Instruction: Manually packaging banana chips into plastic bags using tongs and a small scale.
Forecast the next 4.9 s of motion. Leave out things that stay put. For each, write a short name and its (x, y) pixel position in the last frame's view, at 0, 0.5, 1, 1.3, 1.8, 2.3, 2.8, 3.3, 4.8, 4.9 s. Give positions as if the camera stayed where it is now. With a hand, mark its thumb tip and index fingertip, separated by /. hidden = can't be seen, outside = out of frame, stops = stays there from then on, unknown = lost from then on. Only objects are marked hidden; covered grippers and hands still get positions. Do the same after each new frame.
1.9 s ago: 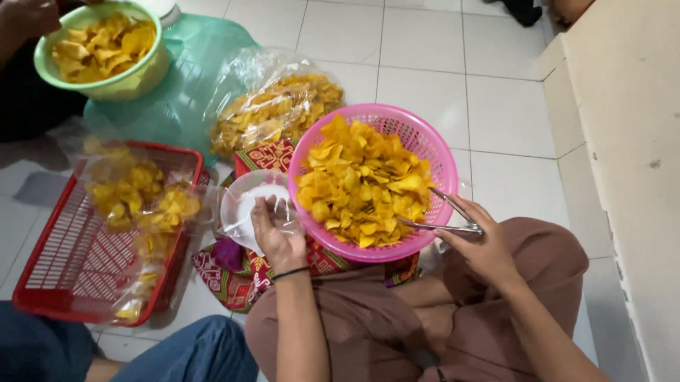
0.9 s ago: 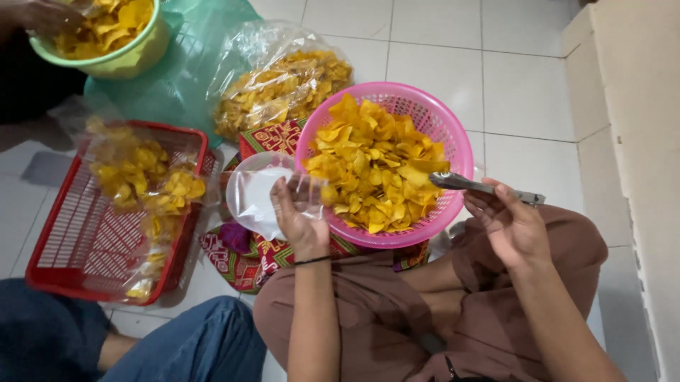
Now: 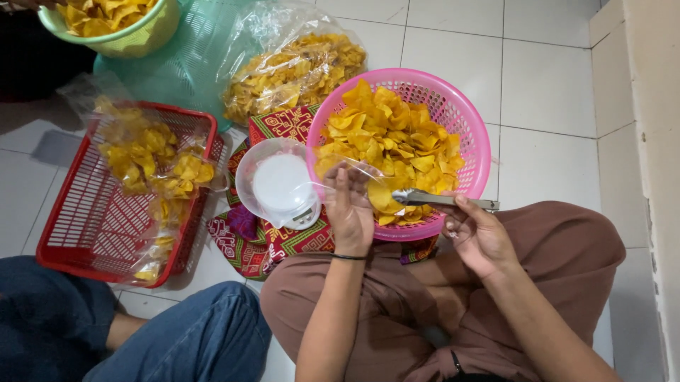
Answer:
metal tongs: (441, 199) (445, 202) (445, 211) (451, 219) (442, 219) (510, 215) (471, 227) (474, 215) (459, 219) (459, 220)
small clear plastic bag: (342, 186) (357, 186) (364, 184) (362, 186) (379, 185) (421, 182) (404, 200) (388, 195) (395, 199) (395, 200)
yellow banana chip: (384, 195) (380, 192) (367, 182) (360, 185) (363, 180) (400, 173) (382, 196) (359, 191) (366, 190) (367, 193)
left hand: (338, 171)/(340, 164) (363, 176)/(361, 168) (377, 182)/(377, 175) (369, 186)/(370, 174) (404, 198)/(414, 177) (394, 198)/(418, 175) (410, 206)/(426, 177) (384, 192)/(398, 160) (380, 189)/(392, 166) (387, 192)/(400, 169)
right hand: (463, 198)/(448, 192) (459, 208)/(453, 193) (437, 221)/(454, 211) (440, 232)/(459, 214) (432, 235)/(449, 213) (506, 236)/(535, 213) (456, 236)/(470, 219) (462, 236)/(483, 210) (450, 236)/(462, 216) (450, 232)/(461, 216)

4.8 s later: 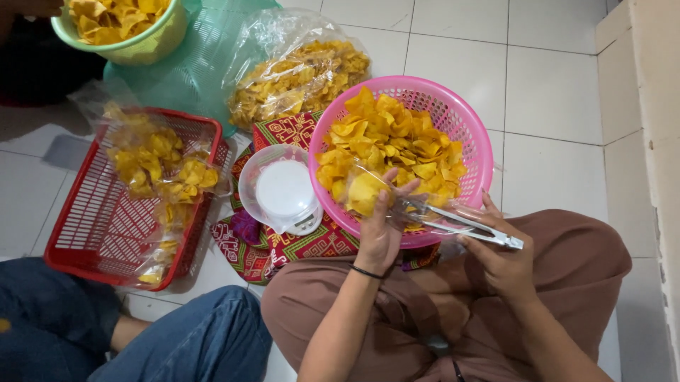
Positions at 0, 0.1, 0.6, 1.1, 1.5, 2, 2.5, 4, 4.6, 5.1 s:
metal tongs: (459, 223) (459, 223) (491, 207) (510, 223) (522, 192) (472, 168) (432, 205) (439, 198) (438, 208) (429, 210)
small clear plastic bag: (395, 202) (395, 203) (420, 189) (416, 207) (335, 168) (302, 166) (319, 166) (315, 169) stops
yellow banana chip: (367, 193) (368, 195) (391, 181) (395, 214) (317, 188) (292, 189) (304, 191) stops
left hand: (381, 192)/(393, 170) (388, 194)/(401, 172) (368, 190)/(329, 159) (403, 209)/(398, 181) (330, 183)/(308, 162) (317, 179)/(287, 161) (327, 180)/(299, 163) stops
right hand: (450, 239)/(461, 220) (450, 235)/(461, 219) (490, 223)/(502, 198) (502, 246)/(515, 217) (519, 207)/(533, 179) (455, 175)/(464, 166) (414, 209)/(424, 185) (413, 209)/(428, 179) (410, 217)/(418, 188) (403, 220)/(406, 196)

